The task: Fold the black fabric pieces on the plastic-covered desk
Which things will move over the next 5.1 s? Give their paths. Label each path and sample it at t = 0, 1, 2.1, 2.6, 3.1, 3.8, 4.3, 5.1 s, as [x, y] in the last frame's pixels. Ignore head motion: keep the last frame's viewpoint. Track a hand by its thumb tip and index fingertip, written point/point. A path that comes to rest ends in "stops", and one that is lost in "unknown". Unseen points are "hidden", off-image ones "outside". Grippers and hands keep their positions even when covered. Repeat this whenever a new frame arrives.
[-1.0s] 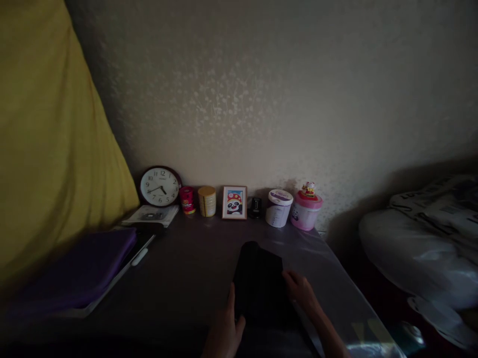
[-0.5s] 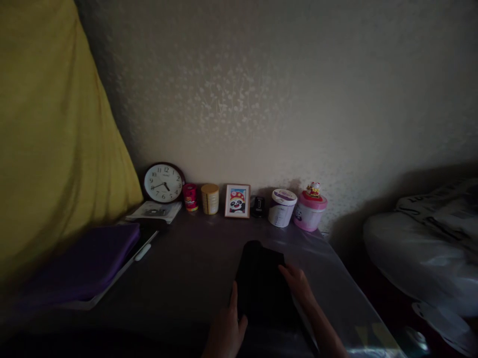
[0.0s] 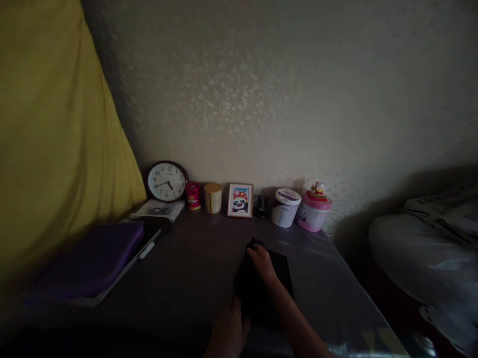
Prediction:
left hand: [243, 318]/[238, 293] [247, 302]/[251, 280] [250, 306]/[246, 280] [245, 325]/[245, 279] [239, 325]/[243, 281] [239, 326]/[242, 291] [248, 299]/[252, 291] [247, 314]/[247, 283]
right hand: [249, 249]/[249, 247] [245, 271]/[239, 273] [282, 250]/[279, 246] [286, 272]/[282, 272] [276, 261]/[275, 267] [245, 253]/[247, 249] [242, 262]/[237, 260] [248, 249]/[243, 251]

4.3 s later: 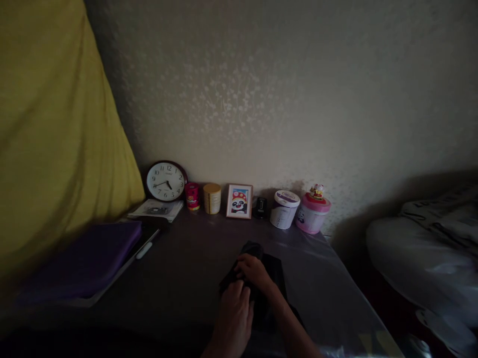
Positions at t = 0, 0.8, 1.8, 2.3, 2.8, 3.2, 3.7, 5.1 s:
black folding umbrella: [255, 284] [255, 285] [257, 283] [267, 279] [252, 282] [258, 285] [258, 284] [252, 281]
left hand: [245, 300]/[250, 293] [244, 315]/[245, 284] [231, 317]/[231, 277] [241, 302]/[237, 271] unknown
right hand: [240, 263]/[235, 261] [247, 251]/[241, 253] [283, 254]/[279, 253] unknown

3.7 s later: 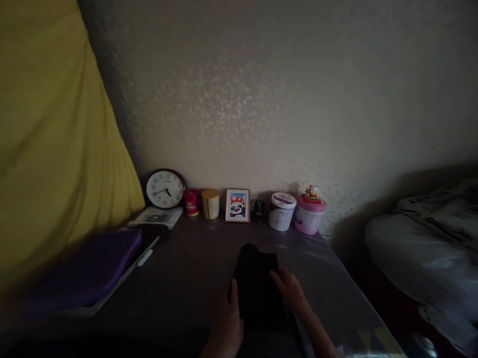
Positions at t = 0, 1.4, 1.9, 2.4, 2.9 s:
left hand: [233, 318]/[232, 281] [238, 302]/[245, 281] [233, 307]/[244, 285] [233, 308]/[241, 283] [239, 309]/[235, 281]
right hand: [274, 271]/[273, 274] [232, 259]/[230, 264] [239, 263]/[233, 263] [245, 253]/[240, 253] [274, 260]/[270, 256]

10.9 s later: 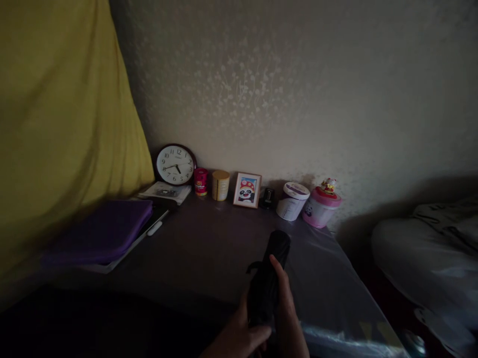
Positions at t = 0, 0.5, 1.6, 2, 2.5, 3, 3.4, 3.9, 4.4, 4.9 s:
black folding umbrella: [267, 280] [267, 274] [256, 265] [255, 268] [257, 267] [256, 268] [256, 268] [253, 273] [254, 269] [253, 269]
left hand: [268, 330]/[258, 285] [258, 332]/[248, 282] [247, 292]/[246, 261] [243, 293]/[249, 263] [242, 294]/[254, 268] [244, 295]/[251, 269] [244, 295]/[244, 263] [233, 306]/[240, 268] [230, 303]/[243, 270] [234, 295]/[238, 267]
right hand: [270, 266]/[267, 261] [267, 262]/[267, 259] [258, 260]/[269, 250] [261, 265]/[257, 263] [264, 264]/[260, 264] [255, 256]/[253, 257] [271, 256]/[266, 256] [258, 266]/[250, 258] [284, 279]/[278, 280] [285, 279]/[279, 279]

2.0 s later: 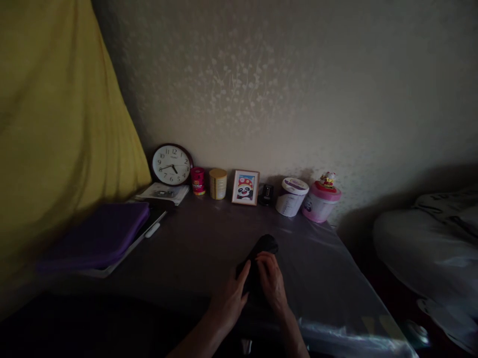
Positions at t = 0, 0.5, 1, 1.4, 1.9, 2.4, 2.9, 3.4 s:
black folding umbrella: [255, 266] [256, 266] [255, 266] [255, 266] [253, 271] [253, 267] [252, 267] [243, 263]
left hand: [243, 292]/[249, 261] [242, 293]/[253, 266] [244, 293]/[251, 267] [244, 294]/[243, 262] [233, 305]/[239, 267] [230, 303]/[242, 269] [233, 295]/[237, 266] [213, 288]/[221, 256]
right hand: [260, 263]/[256, 261] [262, 262]/[259, 262] [254, 254]/[252, 256] [270, 254]/[265, 254] [257, 264]/[249, 256] [283, 276]/[278, 277] stops

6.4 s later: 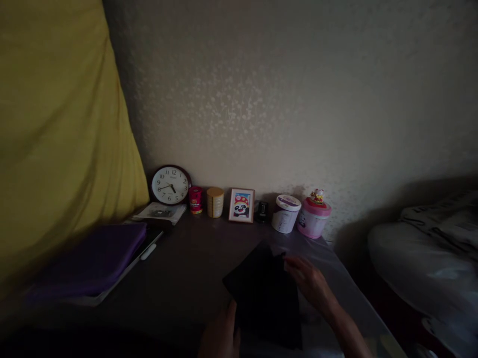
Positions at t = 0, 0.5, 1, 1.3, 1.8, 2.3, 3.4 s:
left hand: [235, 332]/[238, 295] [228, 341]/[236, 296] [232, 340]/[245, 307] [228, 337]/[248, 306] [228, 333]/[244, 306] [229, 338]/[243, 307] [238, 348]/[241, 304]
right hand: [290, 267]/[283, 260] [262, 257]/[256, 258] [252, 263]/[249, 265] [252, 264]/[248, 265] [256, 270]/[251, 267] [246, 280]/[243, 284] [290, 287]/[289, 288]

